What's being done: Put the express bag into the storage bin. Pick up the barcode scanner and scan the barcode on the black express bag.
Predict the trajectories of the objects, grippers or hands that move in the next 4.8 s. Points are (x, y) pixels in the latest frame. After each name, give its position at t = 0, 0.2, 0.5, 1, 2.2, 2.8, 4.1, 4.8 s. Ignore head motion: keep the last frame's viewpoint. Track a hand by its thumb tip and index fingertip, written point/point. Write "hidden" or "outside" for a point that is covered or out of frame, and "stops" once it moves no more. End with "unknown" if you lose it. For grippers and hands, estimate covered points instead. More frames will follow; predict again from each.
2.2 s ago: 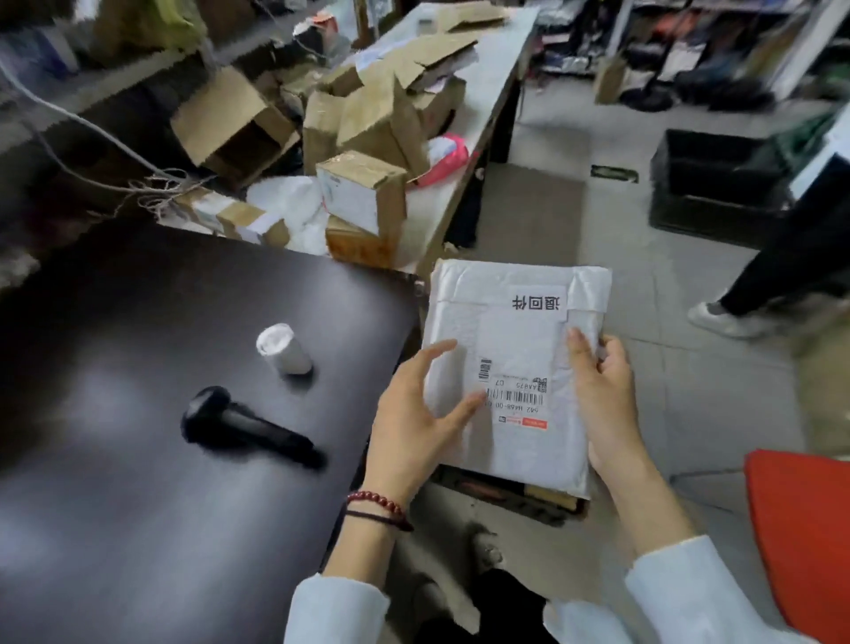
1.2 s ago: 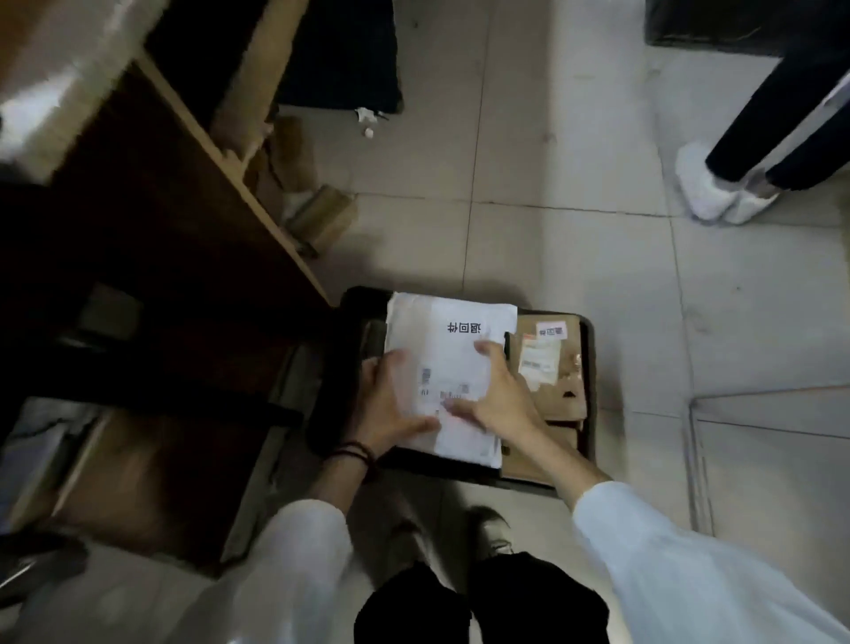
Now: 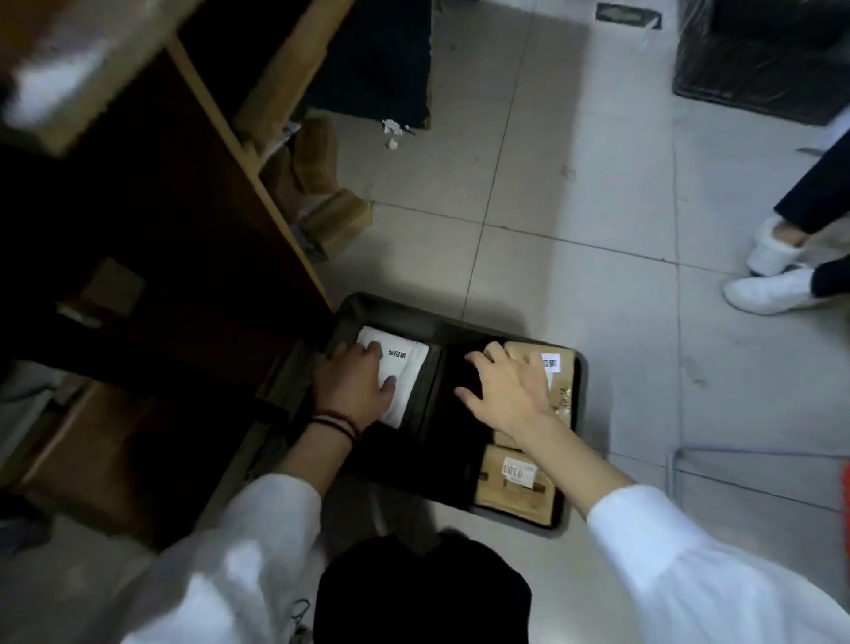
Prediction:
left hand: (393, 369)/(376, 352) (379, 356)/(340, 336) unknown
right hand: (454, 381)/(468, 350) (458, 373)/(479, 324) unknown

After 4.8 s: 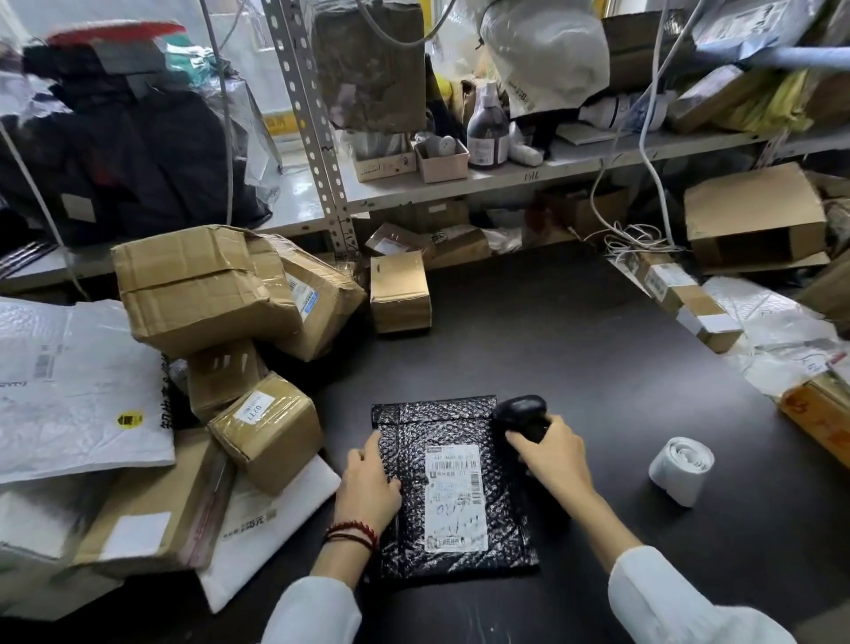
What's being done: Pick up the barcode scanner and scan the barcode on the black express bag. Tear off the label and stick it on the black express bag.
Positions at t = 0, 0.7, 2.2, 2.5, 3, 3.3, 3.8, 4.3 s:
black bubble express bag: (449, 487) (446, 470) stops
white label roll: (681, 470) hidden (643, 455) (636, 432) (632, 428) (638, 441) (633, 450) (644, 446)
left hand: (394, 477)/(379, 430) (585, 424)/(594, 407) (657, 477)/(640, 440) (643, 455)/(632, 429) (649, 439)/(645, 411) (644, 444)/(643, 424) (640, 463)/(638, 440) (654, 468)/(644, 434)
right hand: (504, 432)/(527, 427) (639, 410)/(654, 407) (700, 498)/(697, 445) (659, 458)/(661, 420) (636, 458)/(639, 430) (630, 470)/(643, 444) (640, 466)/(630, 438) (646, 469)/(639, 447)

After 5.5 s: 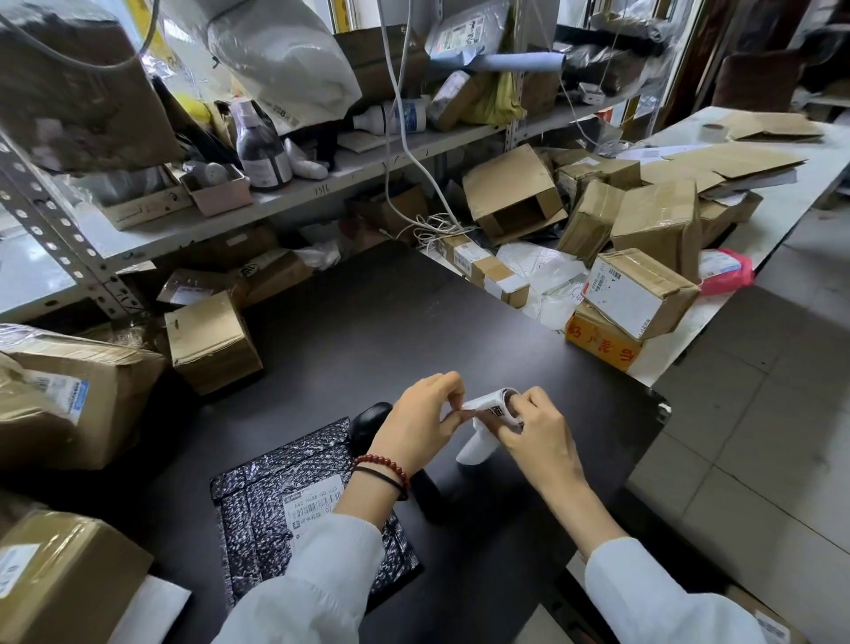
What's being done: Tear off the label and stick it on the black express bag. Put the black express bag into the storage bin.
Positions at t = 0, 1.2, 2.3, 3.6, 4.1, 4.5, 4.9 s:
black bubble express bag: (305, 518) (305, 518) (289, 541) (718, 582) (606, 549) (596, 553) (659, 558)
white label roll: (493, 409) (512, 427) stops
white sticker label with black characters: (467, 408) (278, 577) (241, 628) (672, 573) (581, 542) (571, 544) (634, 551)
left hand: (472, 406)/(458, 404) (280, 582)/(263, 562) (263, 628)/(206, 607) (677, 599)/(667, 539) (579, 556)/(584, 540) (576, 567)/(573, 545) (632, 568)/(623, 551)
right hand: (483, 416)/(502, 404) (337, 534)/(345, 484) (341, 593)/(372, 511) (730, 634)/(781, 605) (609, 591)/(627, 561) (604, 594)/(617, 573) (689, 607)/(695, 588)

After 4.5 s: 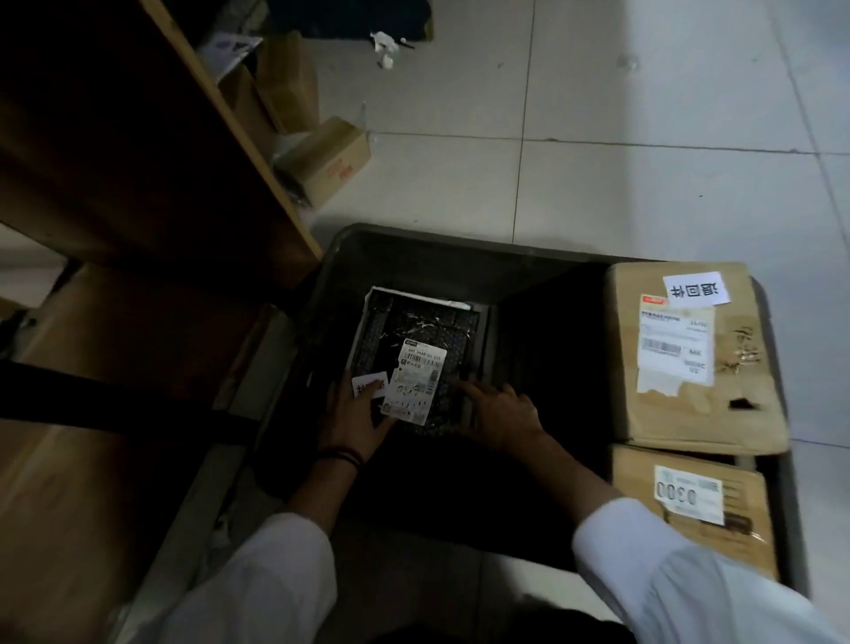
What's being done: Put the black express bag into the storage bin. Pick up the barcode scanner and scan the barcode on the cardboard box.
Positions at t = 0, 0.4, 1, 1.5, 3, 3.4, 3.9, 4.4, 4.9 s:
black bubble express bag: (414, 368) (400, 321) hidden hidden hidden hidden hidden hidden hidden
white sticker label with black characters: (369, 385) (286, 370) hidden hidden hidden hidden hidden hidden hidden
left hand: (393, 415)/(377, 382) (283, 464)/(250, 400) unknown
right hand: (447, 426)/(455, 374) (596, 488)/(576, 337) unknown

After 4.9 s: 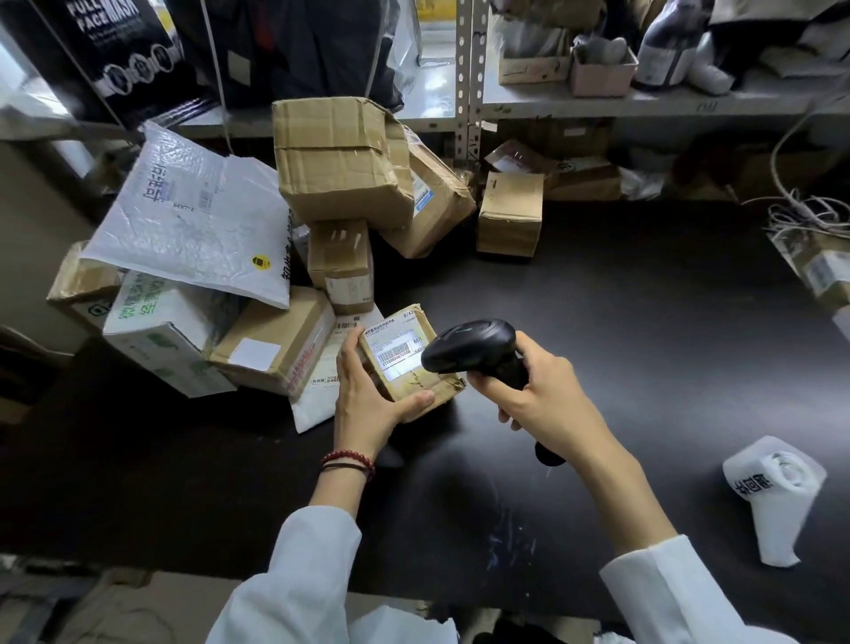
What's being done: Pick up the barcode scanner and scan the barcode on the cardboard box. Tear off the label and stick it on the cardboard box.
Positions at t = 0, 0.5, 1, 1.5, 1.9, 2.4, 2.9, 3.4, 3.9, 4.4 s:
black barcode scanner: (498, 372) (523, 365) (521, 365) (521, 361) (536, 371) (555, 389) (646, 374) stops
white label roll: (773, 478) (773, 478) (773, 478) (773, 478) (773, 478) (773, 478) (777, 470) (714, 463) (680, 442) (670, 441)
small taped cardboard box: (409, 361) (411, 365) (412, 366) (413, 365) (445, 393) (499, 432) (519, 422) stops
left hand: (436, 396)/(365, 323) (436, 398)/(368, 324) (434, 401)/(369, 326) (435, 401)/(368, 326) (464, 428)/(403, 344) (516, 411)/(482, 361) (688, 431)/(692, 405) (689, 441)/(707, 422) (675, 446)/(679, 427) (671, 445)/(667, 425)
right hand: (472, 372)/(482, 356) (494, 366)/(500, 340) (496, 366)/(506, 344) (500, 364)/(504, 344) (511, 373)/(537, 356) (548, 384)/(556, 384) (754, 453)/(813, 429) (733, 465)/(748, 454) (670, 456)/(699, 400) (706, 463)/(680, 427)

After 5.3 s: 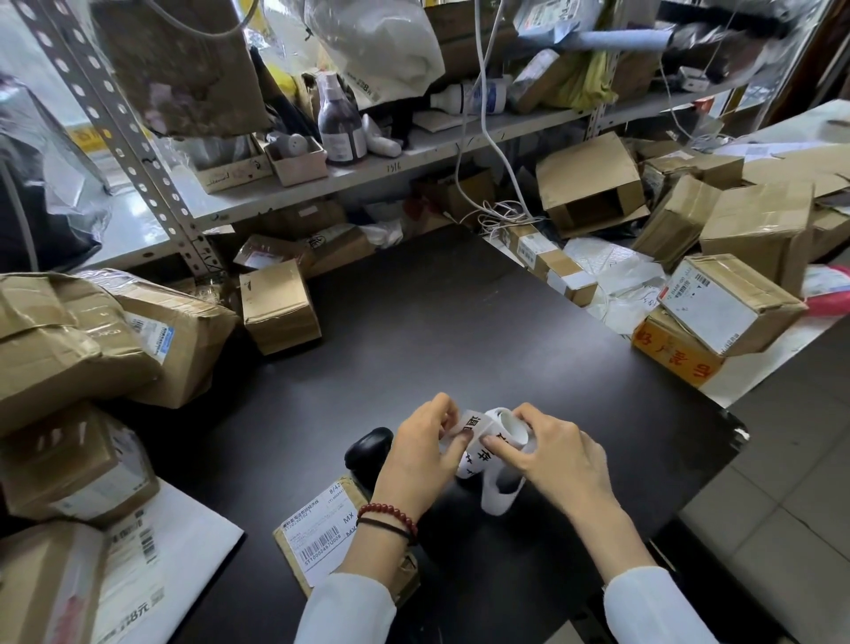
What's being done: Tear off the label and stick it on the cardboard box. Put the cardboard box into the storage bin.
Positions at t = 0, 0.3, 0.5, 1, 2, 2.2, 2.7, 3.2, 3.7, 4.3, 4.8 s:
white label roll: (502, 438) (494, 443) (492, 452) (514, 459) (514, 459) (514, 459) (514, 459) (514, 459) hidden hidden hidden
small taped cardboard box: (336, 547) (336, 547) (336, 547) (336, 547) (336, 544) (386, 543) outside outside (745, 603) (707, 610) (787, 602)
white sticker label with black characters: (470, 426) (445, 425) (394, 447) (338, 590) (322, 585) (365, 579) outside outside (753, 627) (716, 625) hidden
left hand: (469, 431)/(456, 425) (446, 426)/(435, 420) (398, 443)/(390, 439) (351, 571)/(328, 569) (346, 585)/(297, 540) (384, 592)/(346, 518) outside/(777, 585) outside (723, 578)/(714, 568) (687, 596)/(686, 584) (749, 570)/(735, 562)
right hand: (486, 431)/(515, 427) (478, 439)/(508, 427) (455, 444)/(486, 400) (365, 522)/(379, 504) (368, 561)/(372, 496) (417, 573)/(438, 504) outside outside (789, 640)/(759, 631) (725, 629)/(727, 632) (802, 615)/(802, 613)

